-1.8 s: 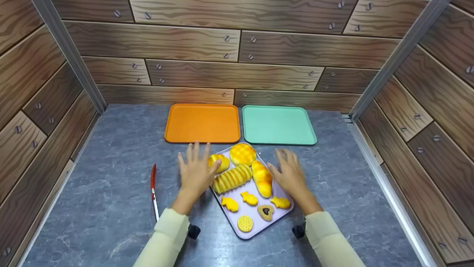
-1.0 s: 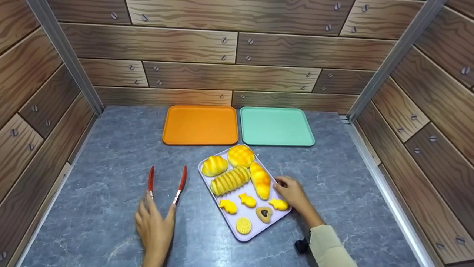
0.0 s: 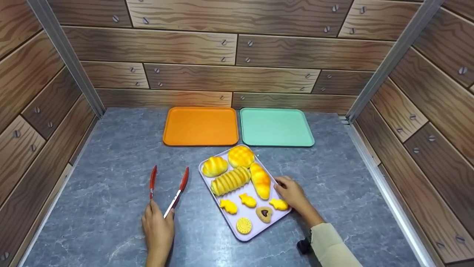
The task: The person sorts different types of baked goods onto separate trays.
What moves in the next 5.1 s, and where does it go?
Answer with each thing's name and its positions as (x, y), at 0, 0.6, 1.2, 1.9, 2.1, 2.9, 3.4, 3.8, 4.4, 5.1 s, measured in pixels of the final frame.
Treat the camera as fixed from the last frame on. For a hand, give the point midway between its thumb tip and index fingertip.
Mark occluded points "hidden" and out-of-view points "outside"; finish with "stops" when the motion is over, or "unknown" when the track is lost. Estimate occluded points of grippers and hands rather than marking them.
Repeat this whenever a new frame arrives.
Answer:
metal tongs with red tips: (165, 197) (166, 195) (186, 181) (194, 179) (195, 178) (195, 176) (193, 171) (177, 159) (167, 147) (166, 148)
small oval striped bread roll: (215, 167) (215, 167) (215, 167) (215, 167) (215, 167) (215, 165) (214, 162) (197, 143) (175, 133) (174, 132)
left hand: (171, 207) (172, 204) (187, 192) (193, 187) (194, 187) (194, 184) (192, 181) (182, 169) (172, 158) (171, 159)

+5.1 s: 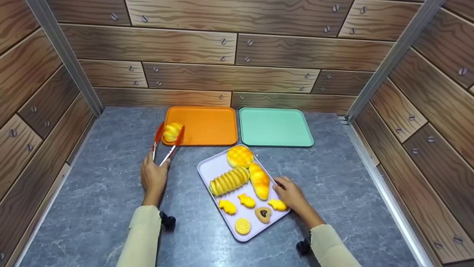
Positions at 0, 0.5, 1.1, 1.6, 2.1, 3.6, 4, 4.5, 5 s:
metal tongs with red tips: (165, 148) (173, 155) (197, 176) (204, 192) (206, 194) (192, 172) (190, 161) (186, 145) (186, 141)
long ridged bread loaf: (230, 181) (230, 181) (230, 181) (230, 181) (230, 181) (213, 155) (208, 145) (198, 129) (196, 125)
left hand: (170, 158) (177, 166) (197, 186) (203, 199) (204, 200) (192, 182) (191, 172) (191, 157) (192, 150)

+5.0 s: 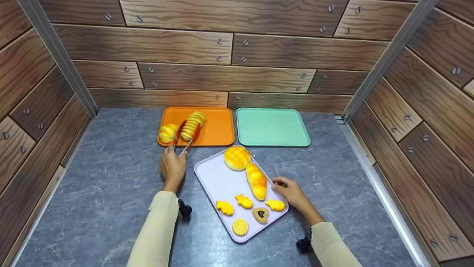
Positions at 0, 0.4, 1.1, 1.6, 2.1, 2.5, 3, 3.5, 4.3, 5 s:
metal tongs with red tips: (183, 142) (182, 141) (185, 138) (199, 155) (209, 176) (211, 175) (215, 173) (216, 171) (205, 163) (192, 155)
round crosshatched bun: (237, 158) (237, 158) (237, 158) (237, 158) (237, 158) (237, 158) (237, 158) (237, 157) (226, 144) (207, 135)
left hand: (189, 151) (189, 148) (191, 148) (199, 167) (205, 186) (209, 185) (213, 181) (214, 179) (205, 171) (194, 164)

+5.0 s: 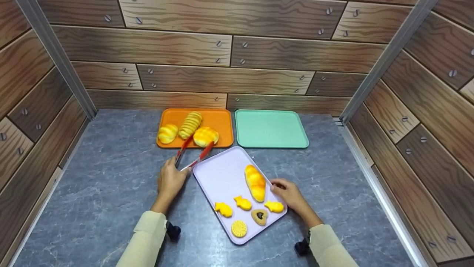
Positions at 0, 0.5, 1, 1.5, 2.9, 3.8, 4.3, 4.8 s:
metal tongs with red tips: (190, 156) (189, 152) (190, 152) (192, 148) (228, 194) (233, 193) (231, 189) (229, 188)
golden croissant: (255, 183) (255, 183) (255, 183) (255, 183) (255, 183) (252, 181) (249, 179) (246, 177)
left hand: (193, 165) (191, 160) (192, 160) (194, 160) (225, 200) (234, 198) (231, 194) (228, 193)

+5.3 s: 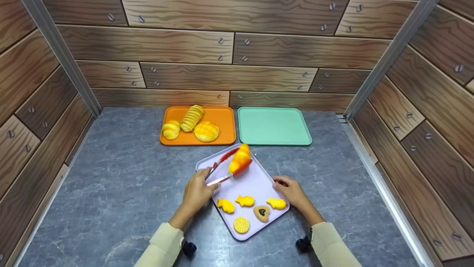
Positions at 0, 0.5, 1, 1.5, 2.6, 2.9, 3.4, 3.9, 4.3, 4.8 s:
metal tongs with red tips: (223, 171) (216, 151) (216, 141) (218, 137) (217, 152) (214, 167) (218, 190) (221, 207) stops
golden croissant: (240, 159) (230, 138) (227, 130) stops
left hand: (224, 178) (219, 159) (219, 149) (221, 146) (217, 161) (214, 176) (215, 197) (219, 209) (221, 207) (223, 207)

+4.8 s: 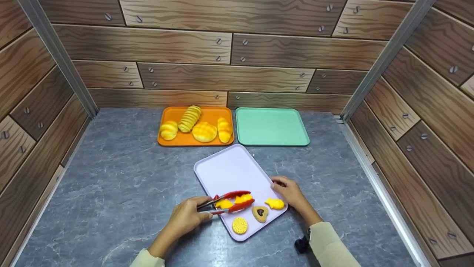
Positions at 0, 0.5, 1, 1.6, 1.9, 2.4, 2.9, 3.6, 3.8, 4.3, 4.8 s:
metal tongs with red tips: (221, 205) (223, 197) (228, 175) (234, 149) (235, 145) (235, 144) (231, 155) (216, 192) (211, 200) (203, 204) (201, 189)
yellow fish-shaped cookie: (244, 199) (245, 191) (246, 167) (249, 141) (247, 137) stops
yellow fish-shaped cookie: (224, 204) (224, 204) (224, 204) (224, 204) (224, 204) (224, 204) (224, 204) (224, 204) (224, 204) (221, 199) (219, 181)
left hand: (221, 208) (223, 201) (227, 181) (235, 157) (236, 152) (235, 152) (230, 162) (214, 197) (209, 204) (200, 208) (200, 195)

